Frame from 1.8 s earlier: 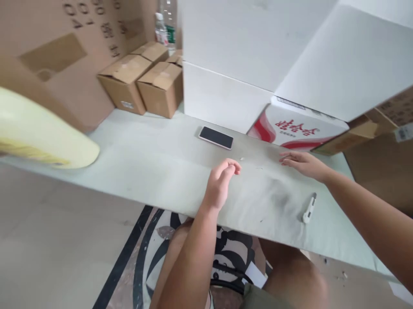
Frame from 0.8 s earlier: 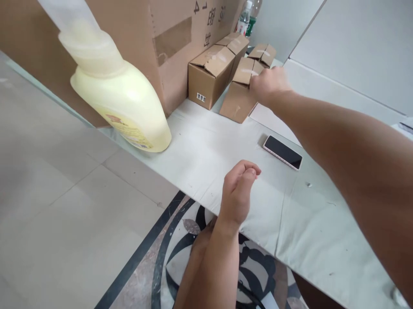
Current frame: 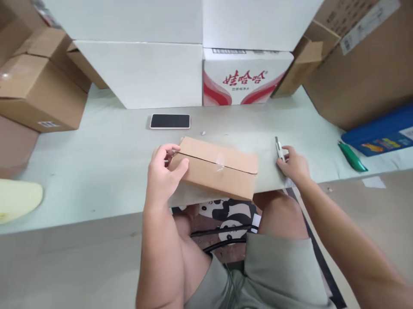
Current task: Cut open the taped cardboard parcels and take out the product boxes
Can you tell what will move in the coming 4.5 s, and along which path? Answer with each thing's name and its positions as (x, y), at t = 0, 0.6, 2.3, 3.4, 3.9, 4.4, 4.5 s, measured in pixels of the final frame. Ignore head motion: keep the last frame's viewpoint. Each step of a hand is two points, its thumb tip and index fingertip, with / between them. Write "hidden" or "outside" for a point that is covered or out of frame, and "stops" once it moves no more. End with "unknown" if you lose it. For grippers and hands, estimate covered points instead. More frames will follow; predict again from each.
taped brown cardboard parcel: (216, 168) (252, 174) (253, 173) (250, 172) (256, 174) (259, 168) (254, 168)
white utility knife: (281, 152) (318, 153) hidden (270, 144) stops
yellow cream puff snack box: hidden hidden (250, 165) (250, 165) (240, 171) (272, 152) (285, 142)
left hand: (186, 159)/(181, 151) (225, 167)/(225, 152) (223, 151)/(210, 155) (218, 158)/(204, 172) (224, 174)/(219, 182) (215, 157)/(215, 167) (215, 153)/(215, 165)
right hand: (278, 159)/(279, 151) (323, 149)/(316, 153) unknown

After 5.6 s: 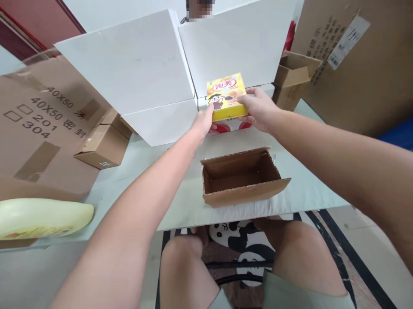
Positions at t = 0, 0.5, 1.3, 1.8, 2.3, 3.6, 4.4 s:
taped brown cardboard parcel: (241, 178) (241, 174) (243, 168) (216, 195) (323, 127) (188, 137) hidden
cardboard parcel with white III mark: (102, 146) (102, 146) (102, 146) (102, 146) (102, 146) (102, 146) (112, 150)
yellow cream puff snack box: (227, 96) (301, 133) (270, 107) (270, 107) (270, 107) hidden hidden
left hand: (212, 102)/(219, 114) (221, 173)/(221, 170) (217, 176)/(222, 169) (191, 180)/(198, 185) (177, 176)/(186, 177) (165, 187)/(174, 188) (101, 199)/(108, 201)
right hand: (239, 97)/(243, 94) (310, 134)/(316, 135) (272, 121)/(273, 118) (262, 234)/(270, 168) (312, 154)/(408, 131) (233, 147)/(232, 148) (86, 155)/(92, 153)

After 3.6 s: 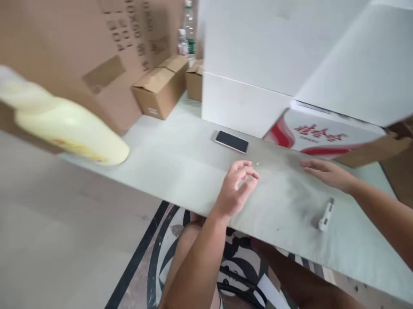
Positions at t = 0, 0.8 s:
left hand: (255, 179)/(257, 183) (162, 149)/(168, 155)
right hand: (301, 167)/(297, 166) (147, 91)/(152, 92)

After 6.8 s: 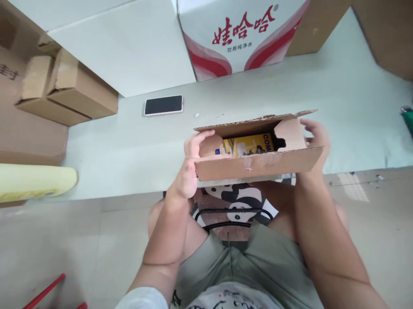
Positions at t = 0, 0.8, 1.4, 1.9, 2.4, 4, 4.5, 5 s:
cardboard parcel with white III mark: (253, 150) (258, 169) (257, 168) (240, 153) (241, 151) (244, 104) stops
yellow COME ON product box: (248, 146) (248, 146) (252, 142) (254, 135) (256, 128) (265, 145) outside outside
left hand: (193, 167)/(222, 161) (194, 168)/(192, 163) (199, 163)/(198, 164) (193, 164)/(188, 158) (199, 161)/(194, 157) unknown

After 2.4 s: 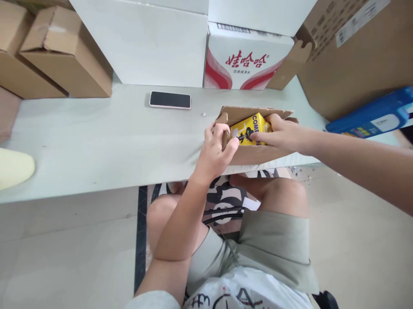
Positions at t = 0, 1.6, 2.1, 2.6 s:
cardboard parcel with white III mark: (255, 139) (256, 107) stops
yellow COME ON product box: (250, 131) (269, 138) (240, 27) (277, 19)
left hand: (233, 140)/(229, 137) (349, 121)/(307, 97) outside/(253, 24) (265, 4)/(256, 5)
right hand: (247, 138)/(263, 128) (399, 65)/(335, 83) outside/(248, 13) (318, 17)/(291, 13)

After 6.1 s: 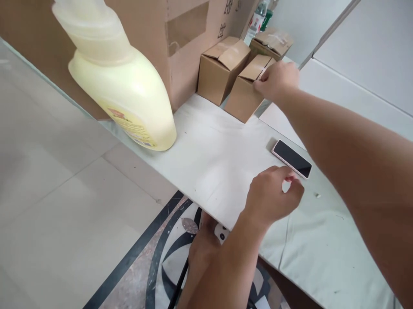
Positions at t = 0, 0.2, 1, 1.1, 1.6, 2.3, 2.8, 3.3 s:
taped brown cardboard parcel: (250, 88) (266, 112) (364, 266) (378, 279) (399, 305) (404, 308) outside (407, 307)
white utility knife: (399, 300) (399, 300) (406, 290) outside hidden hidden outside outside
left hand: (296, 183)/(297, 189) (290, 174)/(292, 181) (392, 250)/(380, 232) outside/(393, 244) outside/(405, 267) outside outside outside/(394, 278)

